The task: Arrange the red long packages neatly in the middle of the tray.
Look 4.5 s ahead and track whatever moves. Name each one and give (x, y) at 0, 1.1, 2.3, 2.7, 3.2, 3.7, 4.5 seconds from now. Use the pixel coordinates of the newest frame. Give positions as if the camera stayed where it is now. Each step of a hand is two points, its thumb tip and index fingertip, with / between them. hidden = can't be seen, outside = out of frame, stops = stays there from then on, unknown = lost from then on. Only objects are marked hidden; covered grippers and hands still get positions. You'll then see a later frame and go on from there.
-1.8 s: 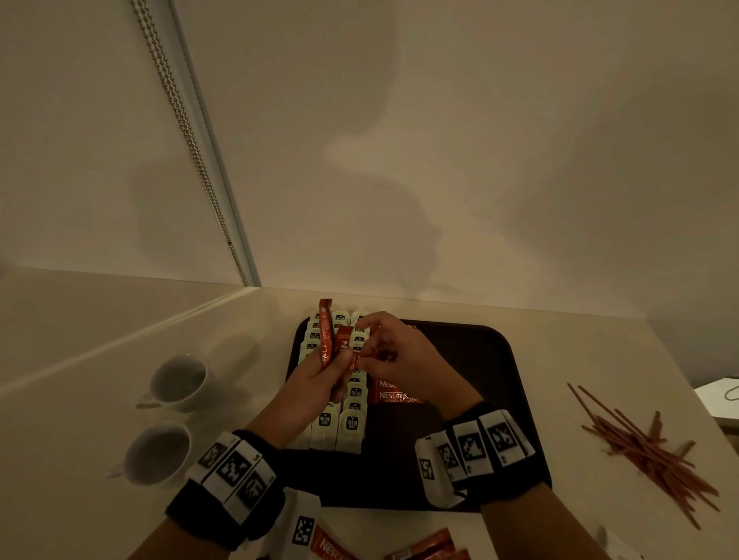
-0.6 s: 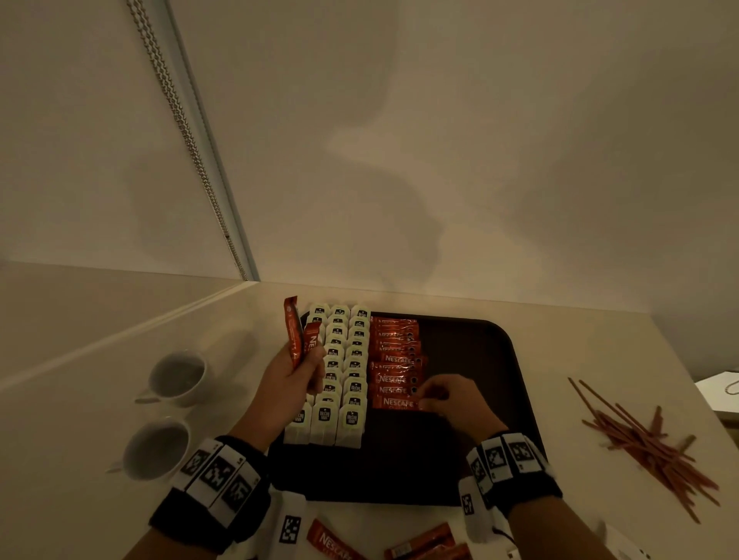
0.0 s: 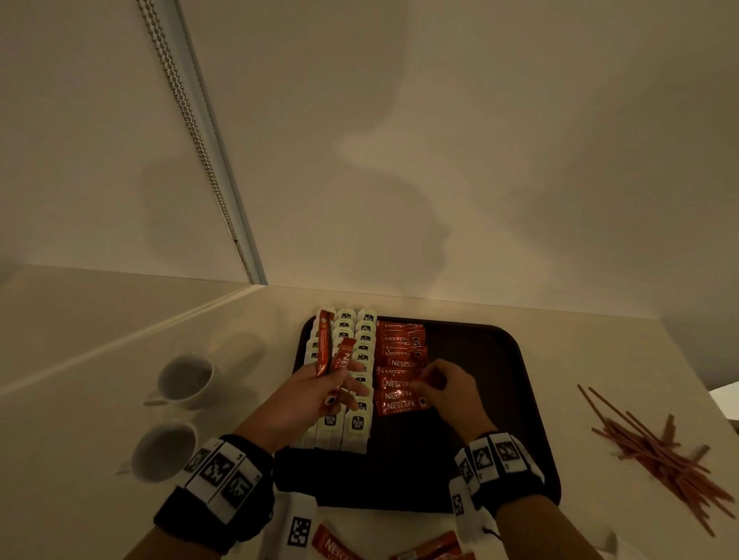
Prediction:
red Nescafe sachet: (343, 356) (371, 359) (403, 410) stops
red Nescafe sachet: (324, 342) (328, 331) (317, 344) (340, 342) (375, 354) (362, 344) (409, 411)
left hand: (345, 365)/(364, 368) (346, 348)/(358, 354) (312, 349)/(307, 372) (322, 373)/(327, 377) (352, 361)/(356, 368) (370, 370)/(370, 361) (311, 397)/(320, 387)
right hand: (412, 383)/(419, 377) (384, 345)/(382, 346) (423, 414)/(423, 406) (420, 408)/(426, 396) (391, 346)/(387, 351) (377, 368)/(383, 355) (438, 410)/(436, 402)

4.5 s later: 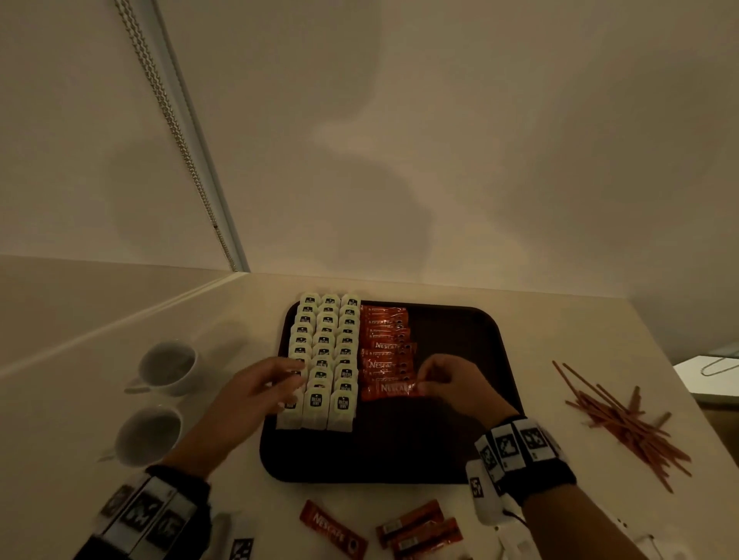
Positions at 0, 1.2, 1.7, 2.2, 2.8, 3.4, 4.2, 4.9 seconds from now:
red Nescafe sachet: (334, 530) outside outside (329, 476) hidden hidden hidden hidden
bunch of red Nescafe sachets: (419, 532) outside (418, 557) (397, 469) (338, 379) (309, 376) (298, 388) (309, 387)
red Nescafe sachet: hidden hidden hidden hidden hidden (353, 358) (384, 403) (381, 410)
left hand: (295, 377)/(304, 366) outside/(351, 505) (333, 551)/(334, 532) (348, 464)/(351, 458) (337, 347)/(358, 339) (344, 354)/(341, 354) (316, 360)/(326, 366) (343, 361)/(343, 354)
right hand: (420, 387)/(419, 379) outside/(390, 519) (424, 554)/(422, 522) (394, 477)/(391, 451) (345, 371)/(355, 364) (383, 345)/(381, 338) (409, 403)/(410, 397) (373, 355)/(360, 367)

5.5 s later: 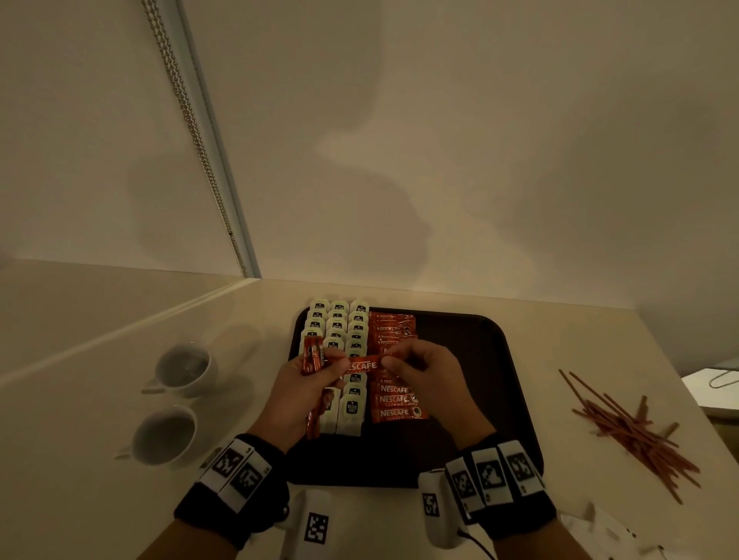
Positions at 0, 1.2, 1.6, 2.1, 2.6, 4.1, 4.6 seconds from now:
bunch of red Nescafe sachets: (313, 381) (288, 377) (317, 378) (327, 363) (327, 339) (299, 371) (307, 378)
red Nescafe sachet: (361, 365) (393, 417) stops
red Nescafe sachet: hidden hidden hidden (358, 360) (372, 351) (396, 441) (389, 426)
left hand: (346, 361)/(346, 356) (307, 343)/(315, 357) (325, 361)/(337, 361) (362, 365)/(358, 363) (354, 341)/(350, 357) (307, 353)/(305, 357) (311, 363)/(322, 360)
right hand: (386, 358)/(385, 354) (411, 417)/(418, 399) (409, 401)/(418, 389) (379, 347)/(382, 334) (387, 351)/(384, 342) (419, 438)/(417, 430) (409, 426)/(415, 417)

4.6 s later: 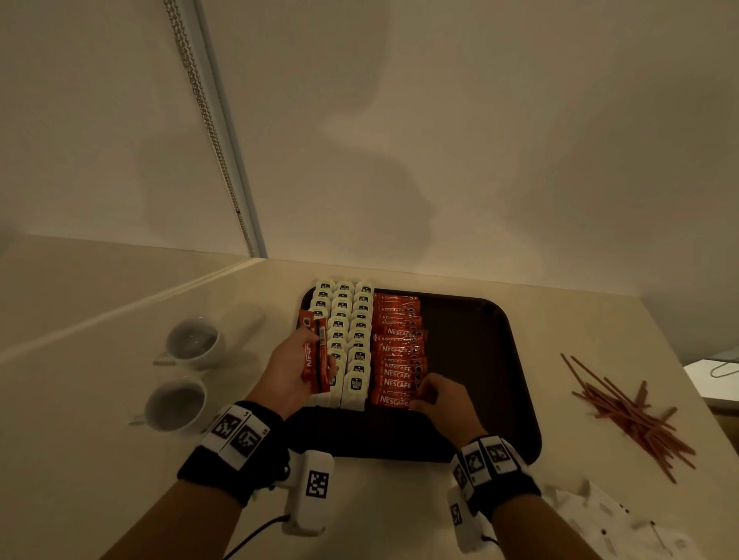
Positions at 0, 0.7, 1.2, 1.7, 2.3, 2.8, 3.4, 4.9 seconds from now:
red Nescafe sachet: hidden (367, 341) (376, 335) (373, 346) (392, 423) (394, 410) stops
red Nescafe sachet: hidden (321, 331) (320, 333) (327, 338) (321, 343) (352, 334) (372, 356) (396, 425)
left hand: (318, 338)/(328, 336) (356, 344)/(357, 333) (353, 340)/(356, 337) (360, 348)/(363, 347) (322, 340)/(332, 339) (346, 352)/(356, 337) (366, 364)/(370, 351) unknown
right hand: (412, 403)/(418, 395) (393, 339)/(386, 340) (399, 329)/(398, 316) (396, 333)/(396, 330) (413, 422)/(413, 417) (414, 411)/(421, 402) (396, 348)/(395, 342) unknown

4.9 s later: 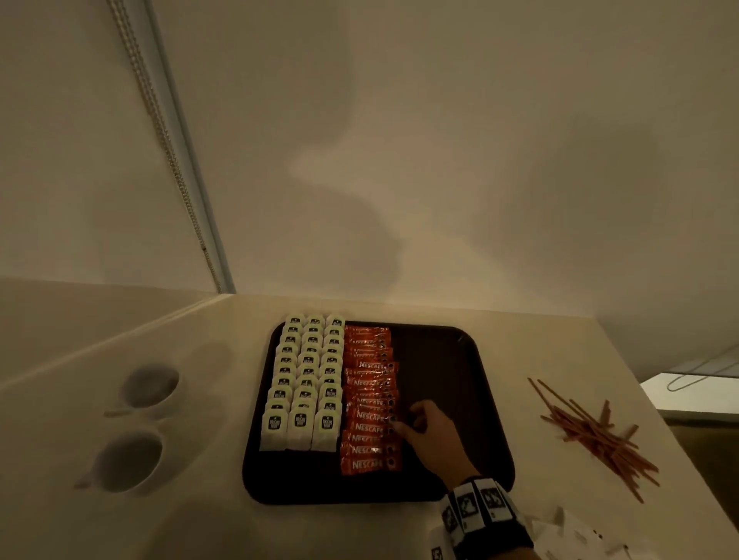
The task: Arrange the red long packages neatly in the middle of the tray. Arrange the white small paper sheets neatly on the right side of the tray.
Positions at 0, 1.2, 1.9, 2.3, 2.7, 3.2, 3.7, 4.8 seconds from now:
pile of white sugar packets: (583, 540) (583, 540) hidden hidden hidden outside stops

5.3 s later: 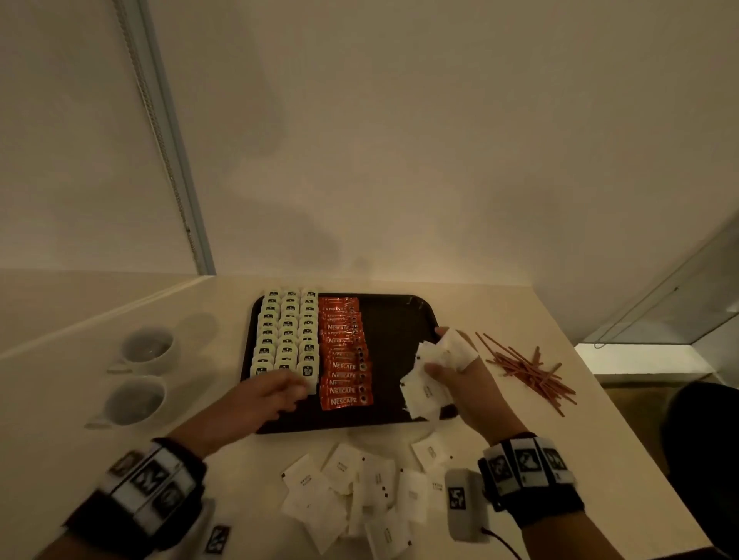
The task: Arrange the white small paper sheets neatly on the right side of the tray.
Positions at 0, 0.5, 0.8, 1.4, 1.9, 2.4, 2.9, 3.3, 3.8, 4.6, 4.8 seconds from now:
stack of white sugar packets: (435, 373) (346, 312) (339, 289) (333, 250) (333, 269) (322, 272) (308, 268) (310, 274) (311, 271) (310, 278) (310, 277)
white sugar packet: hidden hidden hidden (344, 255) (354, 269) (377, 262) (375, 305) (369, 305) stops
white sugar packet: hidden hidden hidden hidden hidden (331, 270) (314, 264) (318, 269) (337, 266) (389, 303) (388, 303)
left hand: (311, 383)/(313, 385) (328, 285)/(353, 294) (327, 264)/(352, 276) (331, 230)/(351, 231) (353, 273)/(353, 260) (339, 269)/(338, 262) (316, 266)/(323, 257) (323, 269)/(319, 265) (327, 275)/(328, 256) (316, 279)/(320, 261) (314, 278)/(321, 261)
right hand: (428, 367)/(435, 333) (339, 310)/(348, 266) (330, 295)/(341, 247) (352, 249)/(357, 239) (364, 253)/(364, 249) (386, 257)/(385, 257) (381, 304)/(387, 299) (376, 302)/(386, 300) (341, 267)/(343, 269) (396, 303)/(401, 303) (396, 303)/(403, 303)

